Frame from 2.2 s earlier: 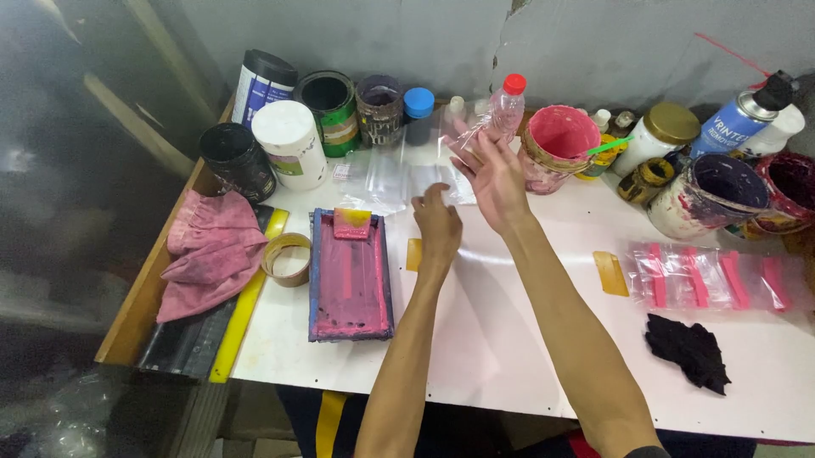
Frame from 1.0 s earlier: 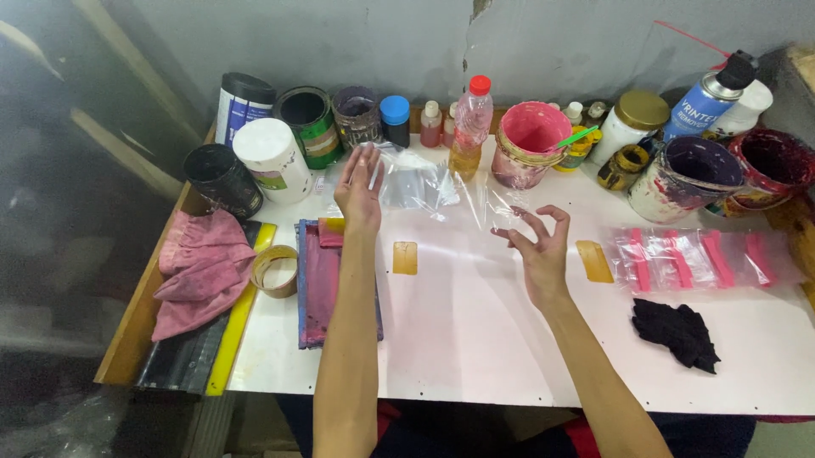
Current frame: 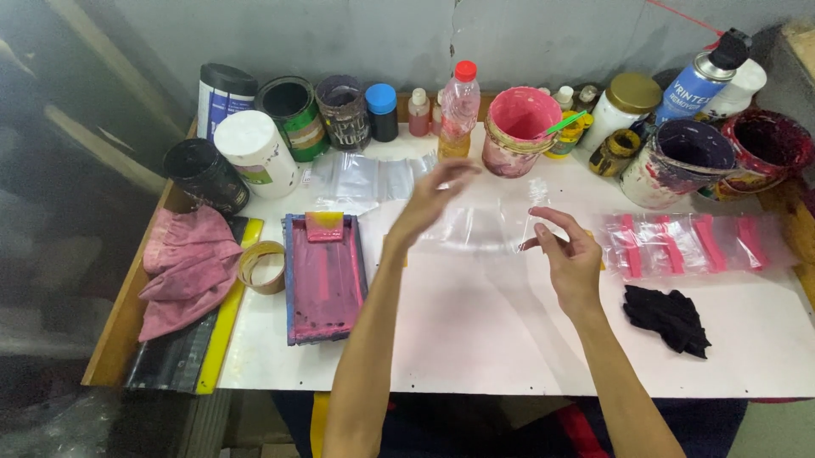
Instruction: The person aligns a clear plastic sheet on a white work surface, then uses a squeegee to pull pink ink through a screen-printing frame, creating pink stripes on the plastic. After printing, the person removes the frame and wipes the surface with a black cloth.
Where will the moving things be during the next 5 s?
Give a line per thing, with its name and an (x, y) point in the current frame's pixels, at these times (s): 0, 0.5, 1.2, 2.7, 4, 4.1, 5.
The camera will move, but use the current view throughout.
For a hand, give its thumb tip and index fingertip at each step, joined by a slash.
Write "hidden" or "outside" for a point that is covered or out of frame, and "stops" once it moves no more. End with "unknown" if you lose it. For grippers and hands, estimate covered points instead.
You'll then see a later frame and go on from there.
clear plastic sheet: (478, 226) (511, 245) (486, 245) stops
left hand: (469, 182)/(474, 158) (460, 267)/(469, 237) (419, 227)/(422, 219) stops
right hand: (542, 228)/(540, 208) (583, 234)/(589, 225) (552, 256)/(557, 235) (554, 259)/(555, 240) stops

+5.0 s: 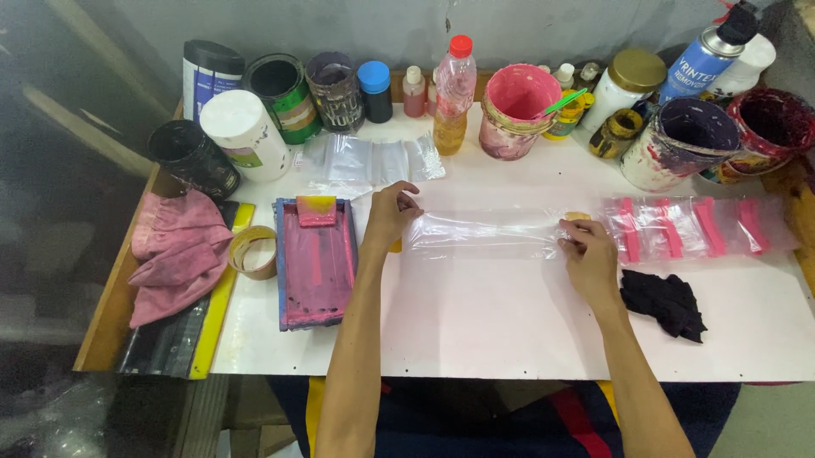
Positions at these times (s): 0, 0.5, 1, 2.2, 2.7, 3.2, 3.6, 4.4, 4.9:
left hand: (420, 216)/(420, 196) (413, 205)/(419, 188) (442, 239)/(446, 223) (460, 283)/(486, 253) (469, 279)/(492, 252) (457, 276)/(479, 243) (446, 276)/(467, 238) (430, 272)/(437, 245) (436, 277)/(453, 241)
right hand: (561, 243)/(559, 222) (573, 246)/(566, 219) (562, 235)/(558, 215) (558, 249)/(568, 225) (564, 242)/(578, 215) (565, 242)/(580, 214) (564, 246)/(578, 220) (575, 248)/(583, 223) (505, 253)/(507, 229)

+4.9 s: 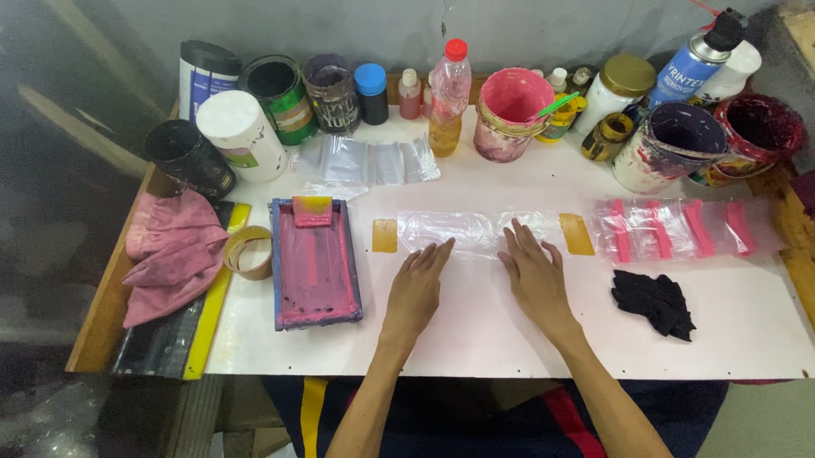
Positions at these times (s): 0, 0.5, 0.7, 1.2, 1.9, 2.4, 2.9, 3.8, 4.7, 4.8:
blue screen-printing frame with pink mesh: (316, 263) (316, 263) (316, 263) (316, 263) (316, 263) (316, 263) (316, 263) (308, 253) (410, 242) (411, 241)
left hand: (434, 279)/(450, 243) (461, 284)/(475, 252) (458, 285)/(478, 269) (496, 289)/(509, 263) (486, 281)/(498, 278) (442, 260)/(440, 238) (418, 271)/(409, 251) (282, 275)/(264, 242) (371, 258)/(359, 224) (372, 258)/(361, 223)
right hand: (501, 254)/(504, 231) (494, 253)/(499, 228) (529, 245)/(540, 225) (544, 233)/(554, 211) (562, 270)/(568, 245) (533, 235)/(538, 214) (548, 231)/(559, 212) (349, 257)/(349, 259) (443, 256)/(446, 251) (446, 254)/(447, 253)

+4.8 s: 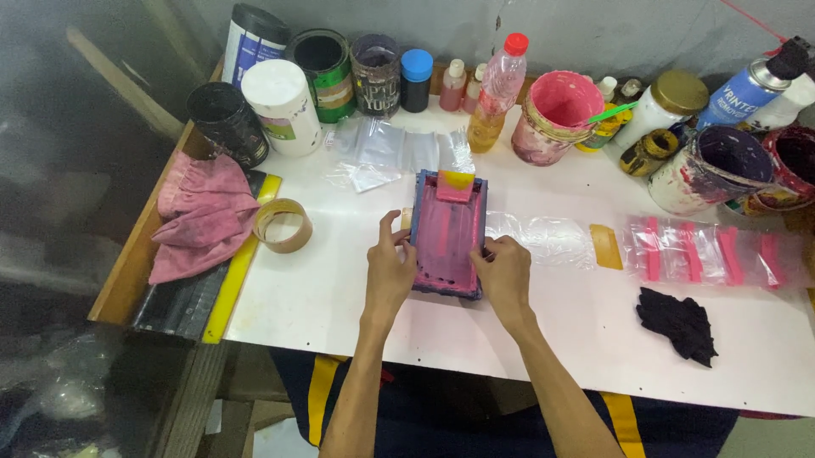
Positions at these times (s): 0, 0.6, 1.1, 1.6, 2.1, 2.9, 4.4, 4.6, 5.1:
small yellow squeegee with pink ink: (455, 186) (455, 186) (455, 186) (455, 186) (455, 186) (455, 186) (452, 203) stops
left hand: (408, 248)/(400, 211) (412, 248)/(399, 214) (418, 249)/(400, 217) (419, 249)/(403, 219) (420, 248)/(404, 217) (422, 247)/(412, 225) (465, 297)/(428, 236) (463, 301)/(431, 239) (466, 294)/(433, 239)
right hand: (476, 254)/(477, 252) (480, 246)/(486, 241) (478, 249)/(485, 239) (478, 250)/(484, 239) (478, 246)/(483, 237) (482, 250)/(486, 241) (454, 205)/(449, 202) (457, 204)/(451, 200) (453, 209)/(447, 208)

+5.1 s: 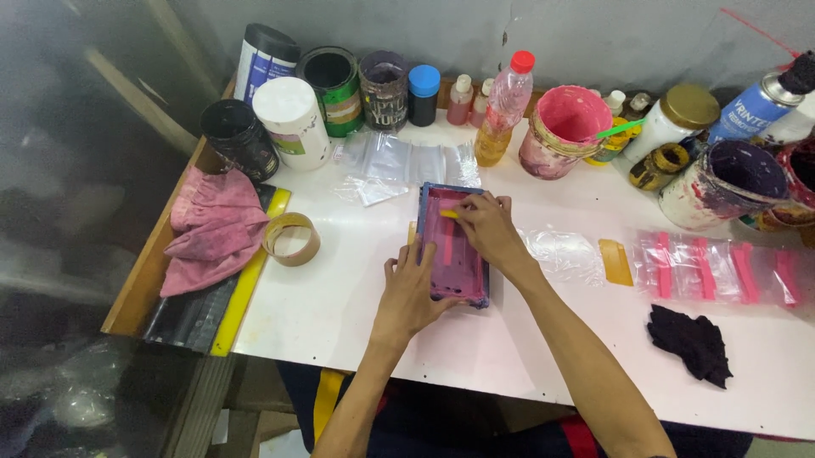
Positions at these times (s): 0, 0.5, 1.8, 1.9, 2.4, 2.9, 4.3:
small yellow squeegee with pink ink: (453, 216) (456, 212) (441, 279) (442, 268) (448, 200) (447, 228) (442, 243)
left hand: (468, 303)/(436, 247) (461, 304)/(434, 244) (449, 299)/(426, 235) (453, 301)/(427, 234) (460, 304)/(430, 233) (453, 304)/(430, 239) (460, 303)/(435, 245)
right hand: (457, 218)/(451, 217) (457, 214)/(454, 211) (451, 286)/(446, 291) (456, 272)/(449, 274) (455, 201)/(453, 202) (453, 227)/(455, 232) (450, 243)/(449, 246)

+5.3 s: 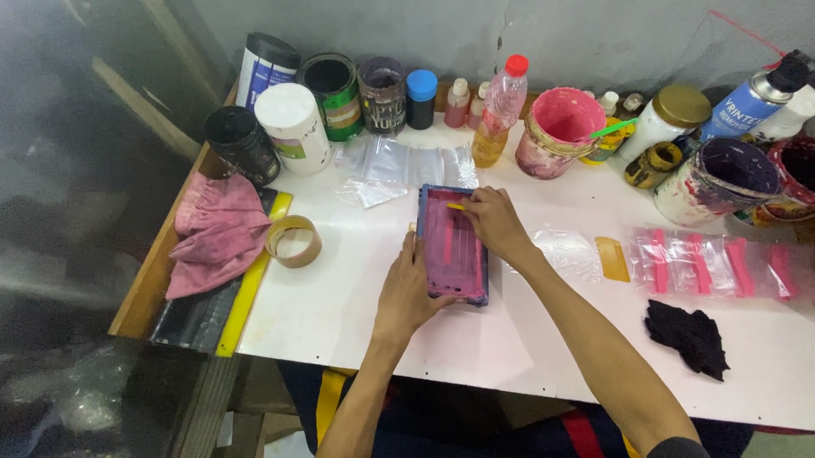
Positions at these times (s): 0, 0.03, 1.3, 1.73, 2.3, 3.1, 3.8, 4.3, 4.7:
small yellow squeegee with pink ink: (460, 209) (460, 210) (449, 214) (444, 291) (452, 206) (453, 199) stops
left hand: (465, 300)/(423, 238) (465, 301)/(424, 239) (464, 313)/(425, 250) (458, 308)/(422, 253) (464, 310)/(424, 249) (395, 265)/(402, 222) (419, 251)/(416, 254) (419, 251)/(416, 256) (417, 247)/(416, 239)
right hand: (462, 209)/(457, 209) (462, 211)/(457, 210) (461, 211)/(453, 211) (455, 283)/(443, 282) (455, 204)/(446, 191) (477, 263)/(485, 259) (490, 261)/(488, 243) (489, 262)/(486, 245) (502, 252)/(494, 236)

